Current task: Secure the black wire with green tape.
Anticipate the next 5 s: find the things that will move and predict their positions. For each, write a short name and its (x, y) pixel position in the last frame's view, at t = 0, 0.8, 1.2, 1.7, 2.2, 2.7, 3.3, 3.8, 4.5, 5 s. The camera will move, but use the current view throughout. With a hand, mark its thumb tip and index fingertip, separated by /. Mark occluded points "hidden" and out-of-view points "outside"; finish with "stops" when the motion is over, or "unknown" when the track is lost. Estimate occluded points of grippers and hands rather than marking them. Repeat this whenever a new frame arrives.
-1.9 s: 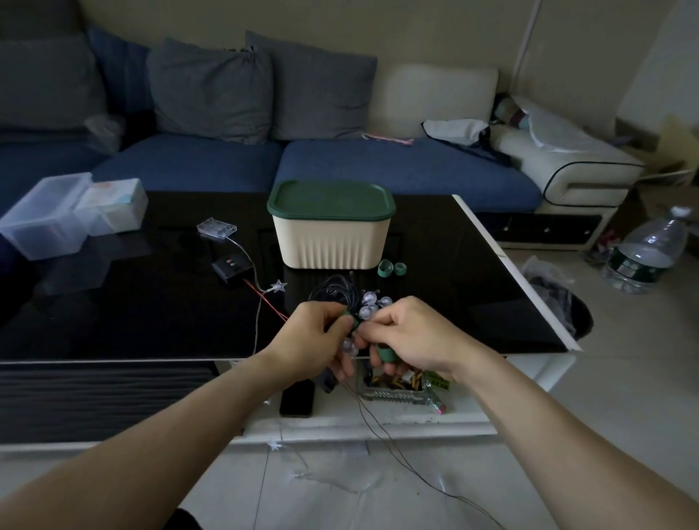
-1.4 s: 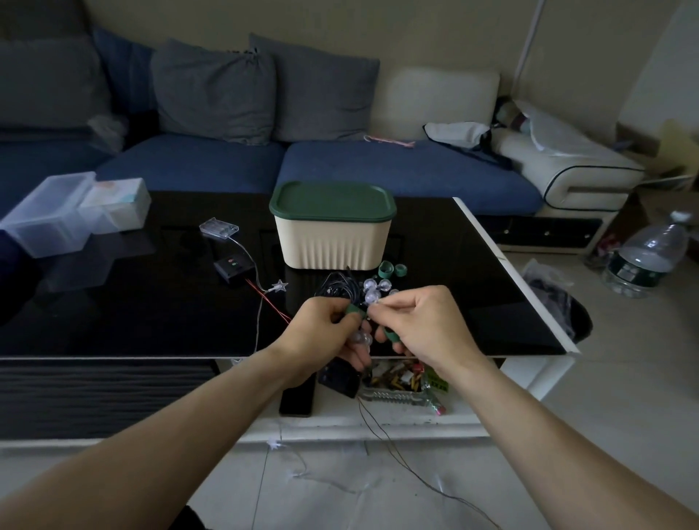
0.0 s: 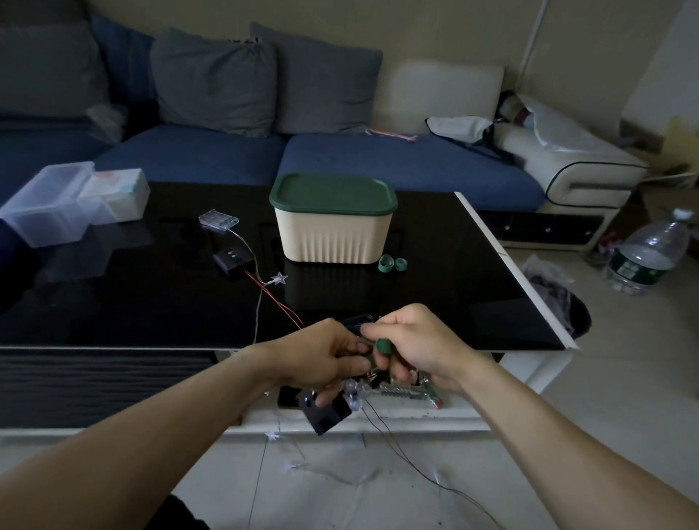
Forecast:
black wire string lights with clear bulbs: (354, 366) (359, 346) (354, 347) (359, 341) (371, 335) (360, 340) (347, 322) (352, 321) (356, 324) (368, 305)
green tape strip: (379, 352) (335, 303) (335, 313) (347, 315) (366, 318) (355, 325) (337, 303) (345, 306) (351, 308) hidden
left hand: (368, 361)/(359, 380) (351, 316)/(334, 340) (355, 324)/(342, 350) (351, 313)/(344, 318) (366, 302)/(354, 317) (356, 306)/(354, 337) (333, 286)/(333, 318) (338, 288)/(340, 315) (343, 287)/(352, 317) (357, 275)/(359, 309)
right hand: (362, 328)/(371, 356) (371, 338)/(347, 310) (353, 341)/(349, 323) (360, 322)/(353, 305) (379, 316)/(366, 300) (367, 318)/(358, 301) (340, 308)/(357, 303) (364, 313)/(363, 304) (350, 323)/(354, 333) (364, 291)/(362, 318)

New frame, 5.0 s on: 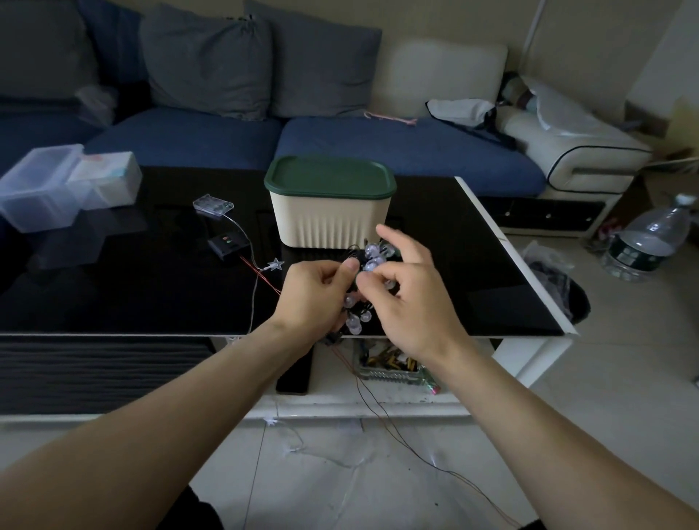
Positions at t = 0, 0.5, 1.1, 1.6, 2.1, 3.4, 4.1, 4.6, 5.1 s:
black wire string lights with clear bulbs: (365, 290) (357, 318) (354, 325) (354, 329) (350, 341) (342, 337) (365, 345) (407, 270) (438, 262)
green tape strip: hidden hidden (334, 285) (338, 293) (339, 317) (327, 325) (370, 311) (416, 284) (458, 259)
left hand: (353, 259)/(356, 294) (353, 294)/(361, 316) (361, 298)/(342, 326) (354, 308)/(346, 331) (342, 302)/(348, 331) (334, 303)/(349, 340) (379, 288)/(368, 309) (322, 208)/(329, 172) (318, 203)/(314, 180)
right hand: (361, 275)/(359, 303) (353, 279)/(338, 299) (358, 261)/(323, 302) (351, 309)/(345, 267) (349, 319)/(343, 303) (335, 318)/(329, 300) (368, 315)/(375, 311) (427, 246)/(427, 238) (461, 244)/(447, 240)

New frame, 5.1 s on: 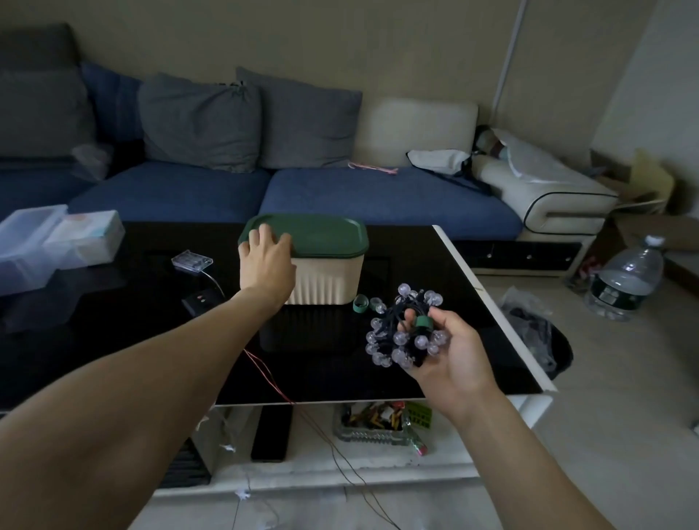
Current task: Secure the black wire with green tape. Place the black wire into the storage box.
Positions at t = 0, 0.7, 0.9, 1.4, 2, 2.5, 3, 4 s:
black wire string lights with clear bulbs: (403, 327) (413, 342) (410, 345) (414, 327) (417, 299) (312, 246) (276, 313) (288, 281)
green tape strip: (423, 323) (429, 337) (430, 331) (432, 317) (435, 299) (330, 228) hidden hidden
green box lid: (305, 235) (297, 261) (309, 280) (345, 272) (238, 203) (152, 222) (132, 222) (96, 369)
cream ribbed storage box: (312, 275) (306, 307) (317, 331) (326, 328) (321, 320) (321, 320) (321, 320) (309, 303)
left hand: (290, 263)/(287, 240) (257, 302)/(276, 278) (270, 313)/(283, 296) (323, 302)/(323, 290) (191, 246)/(197, 243) (187, 259)/(164, 252) (154, 277)/(138, 274) (138, 383)/(121, 366)
right hand: (425, 308)/(411, 304) (425, 320)/(422, 323) (394, 334)/(401, 311) (370, 324)/(389, 306) (421, 291)/(420, 284) (322, 236)/(320, 216) (272, 306)/(272, 312) (277, 307)/(273, 308)

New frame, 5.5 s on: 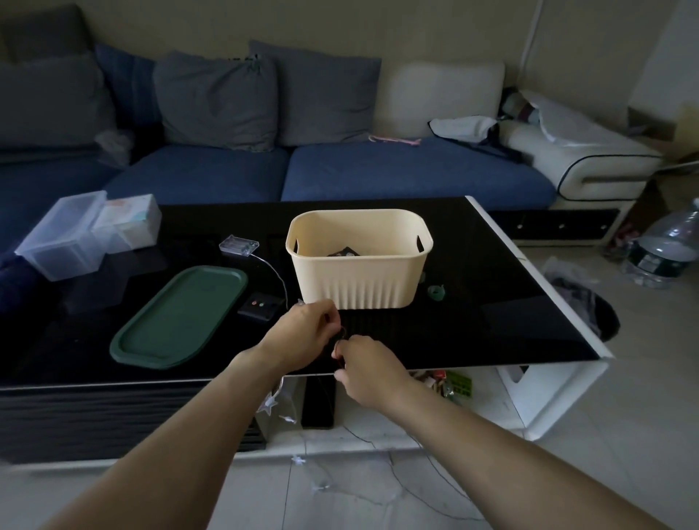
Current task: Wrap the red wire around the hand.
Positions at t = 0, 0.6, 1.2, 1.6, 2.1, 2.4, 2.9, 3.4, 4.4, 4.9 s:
red wire with black battery box: (336, 337) (318, 331) (286, 334) (293, 306) (338, 279) (371, 334) (375, 320) (333, 336) (360, 349) (364, 346)
left hand: (333, 323)/(334, 326) (290, 322)/(292, 331) (242, 327)/(275, 280) (237, 314)/(240, 267) (330, 349)/(340, 312) (374, 325)/(375, 353) (362, 327)/(355, 343) (291, 286)/(317, 293) (363, 339)/(383, 379) (360, 324)/(364, 363)
right hand: (338, 364)/(335, 354) (322, 368)/(336, 356) (292, 363)/(285, 350) (309, 323)/(307, 327) (353, 295)/(353, 312) (368, 311)/(365, 319) (397, 308)/(392, 314) (379, 371)/(387, 391) (349, 363)/(369, 342) (364, 336)/(364, 351)

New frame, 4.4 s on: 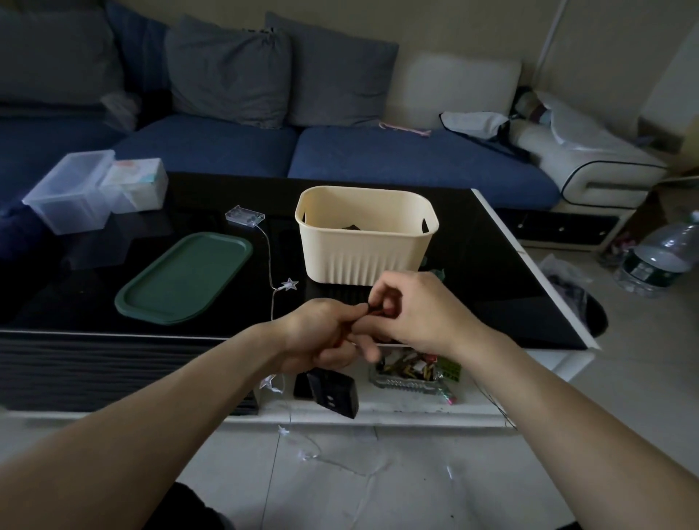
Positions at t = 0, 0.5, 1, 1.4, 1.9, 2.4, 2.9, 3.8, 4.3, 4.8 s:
red wire with black battery box: (362, 317) (366, 314) (365, 307) (330, 296) (349, 316) (377, 330) (370, 314) (352, 322) (361, 347) (370, 349)
left hand: (366, 306)/(382, 344) (365, 291)/(367, 326) (361, 279)/(366, 299) (331, 255)/(352, 255) (368, 292)/(388, 327) (388, 338)/(389, 360) (368, 286)/(400, 292) (349, 271)/(369, 301) (391, 324)/(398, 351) (377, 351)/(390, 375)
right hand: (351, 326)/(372, 309) (367, 304)/(366, 317) (375, 285)/(375, 311) (379, 313)/(394, 347) (335, 357)/(350, 368) (384, 326)/(387, 312) (397, 294)/(402, 326) (358, 360)/(367, 366) (366, 359)/(383, 344) (377, 338)/(385, 335)

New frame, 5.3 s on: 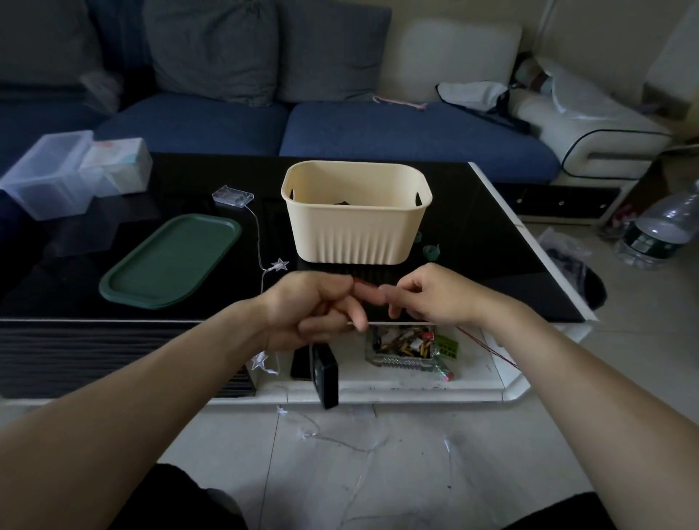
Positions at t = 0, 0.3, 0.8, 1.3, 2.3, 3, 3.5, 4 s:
red wire with black battery box: (358, 286) (311, 254) (322, 283) (344, 323) (358, 303) (352, 298) stops
left hand: (349, 283)/(379, 305) (302, 231)/(337, 229) (319, 239)/(338, 245) (366, 278)/(393, 311) (360, 287)/(377, 321) (342, 269)/(341, 284) (348, 268)/(352, 282) (352, 266)/(351, 274)
right hand: (374, 284)/(392, 316) (396, 277)/(405, 318) (338, 341)/(349, 368) (347, 310)/(363, 311) (367, 289)/(367, 300) (359, 285)/(363, 303) (357, 271)/(350, 297) (362, 272)/(361, 296)

